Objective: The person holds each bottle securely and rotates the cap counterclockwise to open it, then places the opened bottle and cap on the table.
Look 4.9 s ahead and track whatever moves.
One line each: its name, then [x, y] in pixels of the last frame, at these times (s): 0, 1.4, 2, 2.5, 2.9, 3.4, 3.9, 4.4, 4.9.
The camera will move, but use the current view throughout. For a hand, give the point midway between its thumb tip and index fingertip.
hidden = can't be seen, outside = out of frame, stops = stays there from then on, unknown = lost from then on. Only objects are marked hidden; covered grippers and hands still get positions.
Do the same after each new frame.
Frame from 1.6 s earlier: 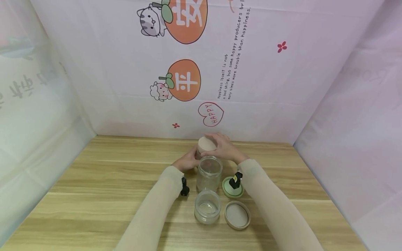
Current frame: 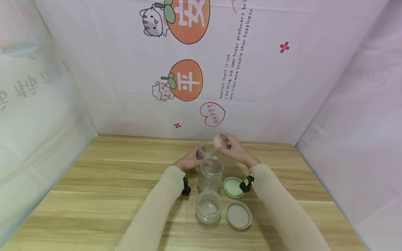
beige jar lid: [220, 143] [229, 152] [233, 159] [233, 163] [232, 165] stops
right hand: [222, 140] [230, 149] [232, 156] [234, 160] [235, 162] [236, 164] stops

